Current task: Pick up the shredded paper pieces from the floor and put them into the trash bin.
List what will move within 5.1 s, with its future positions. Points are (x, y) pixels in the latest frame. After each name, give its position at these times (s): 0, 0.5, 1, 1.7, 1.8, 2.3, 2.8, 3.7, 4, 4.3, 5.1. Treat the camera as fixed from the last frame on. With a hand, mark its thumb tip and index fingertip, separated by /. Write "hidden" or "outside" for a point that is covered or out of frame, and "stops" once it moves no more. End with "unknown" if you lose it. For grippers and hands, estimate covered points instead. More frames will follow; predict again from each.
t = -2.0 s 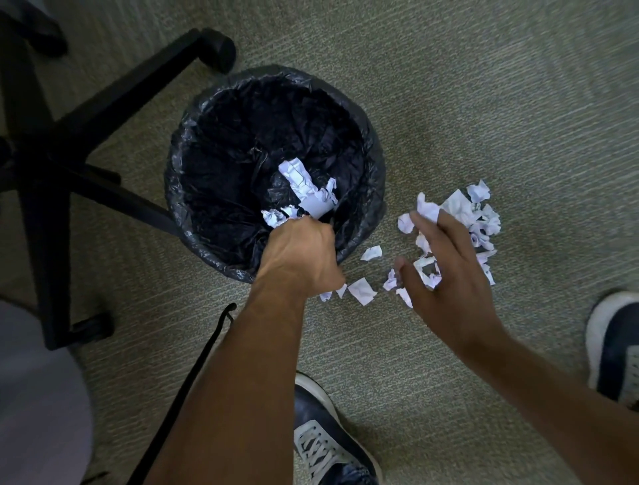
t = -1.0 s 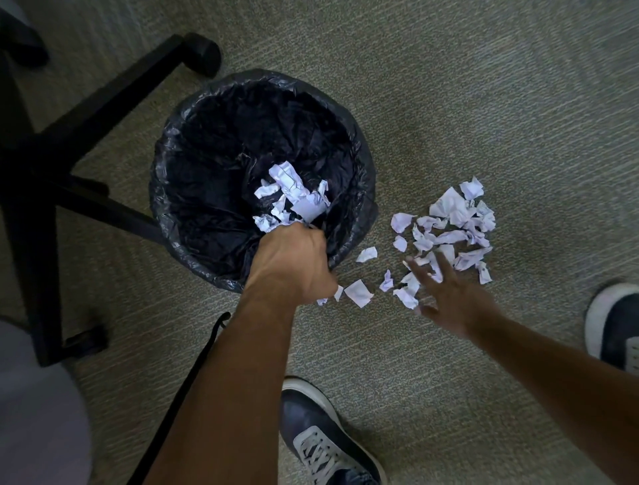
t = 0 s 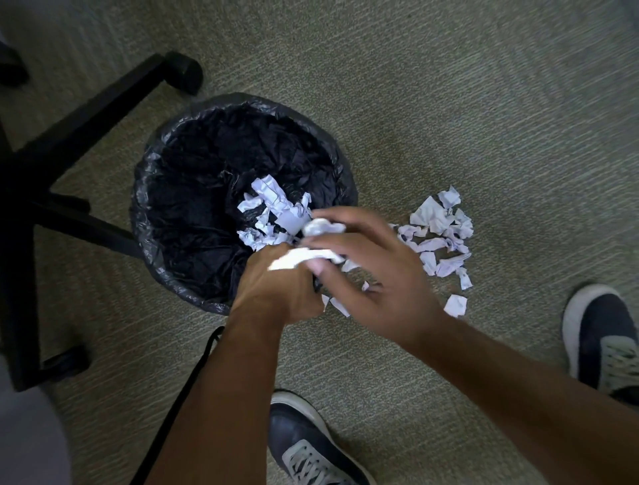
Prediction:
handful of crumpled paper scraps: (393, 248) (393, 248) (387, 257) (371, 191) (330, 181) hidden hidden hidden hidden hidden hidden
pinch of small paper scraps: hidden hidden hidden hidden hidden hidden (389, 251) (387, 256) (362, 207) hidden hidden
left hand: (322, 287)/(319, 258) (305, 285)/(292, 273) (306, 283)/(294, 269) (310, 284)/(293, 274) (311, 282)/(294, 272) (313, 281)/(296, 270) (310, 281)/(294, 272) (317, 284)/(297, 275) (316, 283)/(300, 273) (313, 280)/(297, 270) (368, 330)/(382, 302)
right hand: (320, 258)/(312, 231) (390, 240)/(391, 197) (405, 283)/(381, 271) (360, 184)/(360, 175) (317, 177)/(318, 162) (333, 185)/(334, 166) (391, 271)/(376, 232) (392, 256)/(395, 261) (368, 215)/(367, 203) (346, 188)/(339, 157) (301, 162)/(277, 84)

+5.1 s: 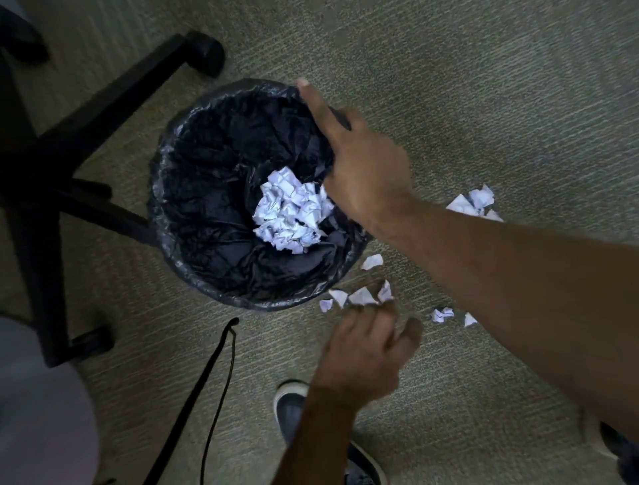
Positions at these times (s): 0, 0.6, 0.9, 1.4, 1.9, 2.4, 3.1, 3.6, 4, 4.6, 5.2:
pair of small paper scraps: (378, 276) (378, 276) (378, 276) (378, 276) (378, 276) (378, 276) (378, 276) (378, 276) (373, 267) (397, 263) hidden
left hand: (391, 339)/(408, 312) (362, 337)/(356, 291) (354, 326)/(344, 295) (346, 304)/(341, 287) (348, 304)/(349, 293) (396, 339)/(401, 329) (324, 274)/(335, 240) (326, 272)/(341, 237) stops
right hand: (330, 160)/(310, 76) (325, 161)/(316, 78) (335, 163)/(320, 79) (334, 161)/(321, 77) (333, 158)/(321, 80) (341, 164)/(317, 78) (402, 198)/(404, 174) (388, 300)/(361, 268) (393, 301)/(373, 279) (395, 265)/(400, 264) (395, 227)/(400, 219)

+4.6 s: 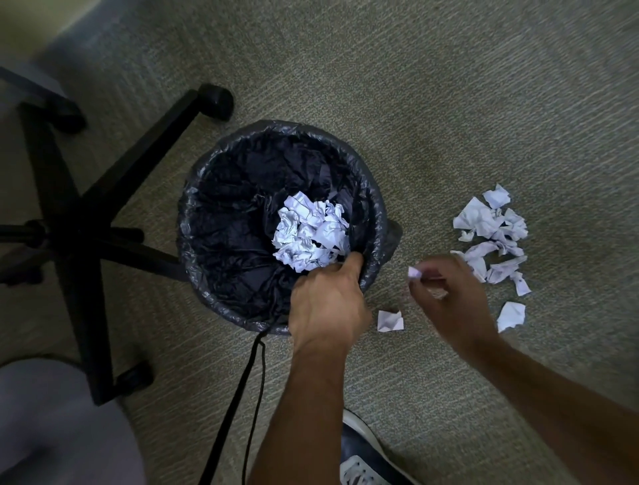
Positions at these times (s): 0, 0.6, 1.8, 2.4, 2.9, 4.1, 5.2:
black-lined trash bin: (283, 227) (280, 226) (280, 226) (285, 233) (362, 212) (385, 223) (386, 227)
square white paper scrap: (389, 321) (389, 321) (429, 236) hidden hidden hidden hidden
tiny crumpled paper scrap: (476, 321) (476, 321) (476, 321) (476, 321) (476, 321) (496, 334) hidden
left hand: (344, 289)/(356, 256) (347, 290)/(357, 257) (347, 290)/(355, 260) (361, 301)/(365, 268) (404, 341)/(424, 304) (425, 325)/(443, 279) (420, 318)/(436, 287)
right hand: (415, 276)/(419, 274) (407, 239)/(411, 230) (414, 294)/(425, 255) (408, 280)/(404, 262) (484, 362)/(474, 318) (504, 373)/(489, 344) (535, 323)/(510, 285)

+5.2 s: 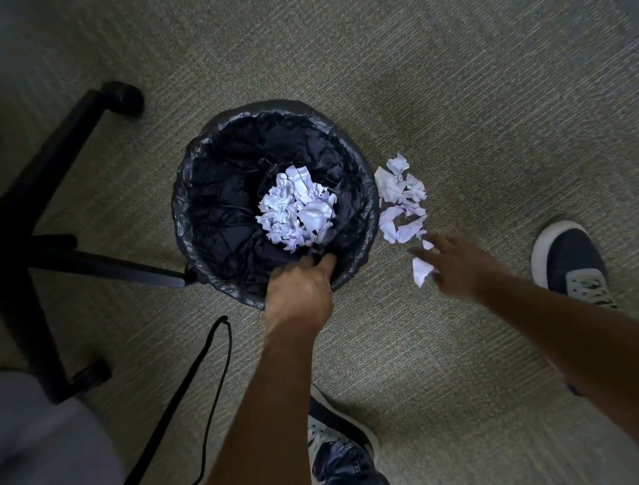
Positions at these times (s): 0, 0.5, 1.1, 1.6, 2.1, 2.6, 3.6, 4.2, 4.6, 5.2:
flat angular paper scrap: (421, 270) (429, 260) (340, 215) hidden hidden hidden hidden hidden hidden hidden
bunch of twisted paper strips: (402, 220) (402, 220) (402, 220) (402, 220) (402, 220) (399, 207) hidden hidden hidden hidden
large white paper scrap: (388, 185) (388, 185) (388, 185) (388, 185) (388, 185) (388, 185) (388, 185) (388, 185) (394, 187) (389, 154)
right hand: (429, 272)/(408, 242) (433, 290)/(420, 272) (362, 225)/(348, 184) (435, 196)/(427, 170) (416, 233)/(391, 215) (410, 226)/(402, 209) (394, 157)/(379, 151) (381, 211)/(361, 187) (386, 211)/(382, 190) (384, 190)/(386, 147)

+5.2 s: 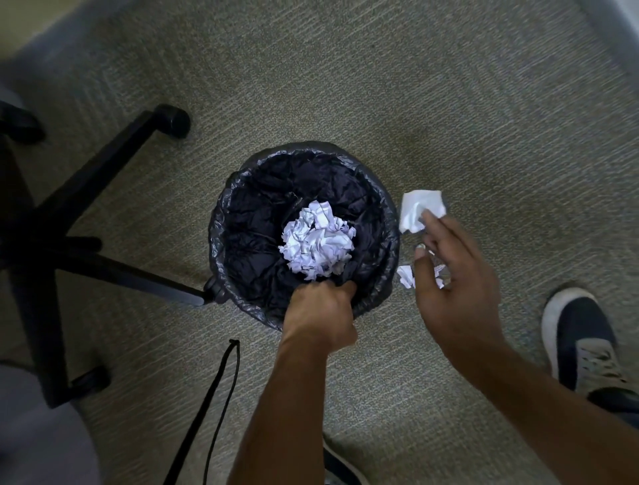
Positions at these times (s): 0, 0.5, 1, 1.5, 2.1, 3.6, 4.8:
black-lined trash bin: (304, 236) (300, 237) (290, 233) (285, 226) (290, 229) (282, 246) (306, 257)
large white paper scrap: (420, 209) (402, 232) (319, 269) stops
left hand: (341, 318)/(351, 291) (338, 313)/(345, 288) (314, 308)/(322, 294) (296, 309)/(313, 288) (296, 312)/(306, 294) (329, 332)/(334, 320) (346, 343)/(351, 325)
right hand: (422, 251)/(428, 213) (402, 246)/(406, 196) (354, 254)/(330, 211) (417, 321)/(398, 290) (376, 324)/(354, 299) (360, 283)/(341, 270) (408, 256)/(411, 240)

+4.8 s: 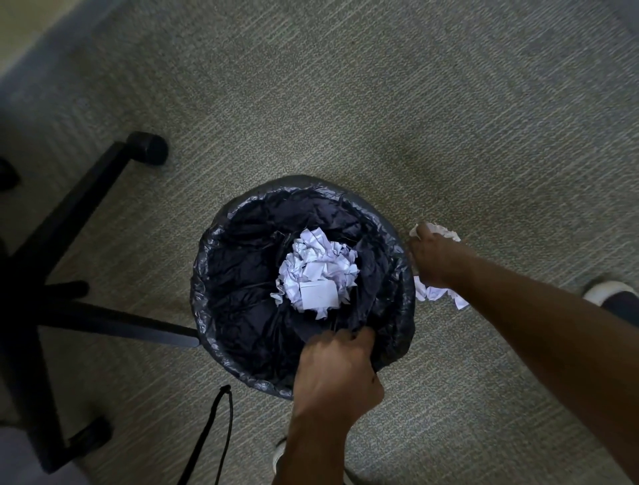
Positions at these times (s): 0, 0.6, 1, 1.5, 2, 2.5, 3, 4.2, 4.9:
small folded paper scrap: (419, 231) (422, 225) (361, 286) hidden hidden hidden hidden hidden hidden
cluster of tiny paper bits: (447, 234) (447, 234) (447, 234) (447, 234) (412, 241) (405, 239) (411, 242) (428, 223) hidden
left hand: (358, 384)/(362, 361) (362, 376)/(363, 352) (362, 373)/(363, 346) (359, 383)/(362, 358) (359, 384)/(362, 361) (360, 390)/(362, 365) (361, 389)/(362, 364) (361, 367)/(366, 338) (357, 361)/(364, 327)
right hand: (417, 267)/(418, 248) (412, 279)/(409, 239) (394, 263)/(393, 225) (432, 253)/(423, 208) (418, 265)/(397, 233) (421, 261)/(398, 242) (422, 272)/(415, 262) (436, 219)/(438, 208) (470, 292)/(465, 256)

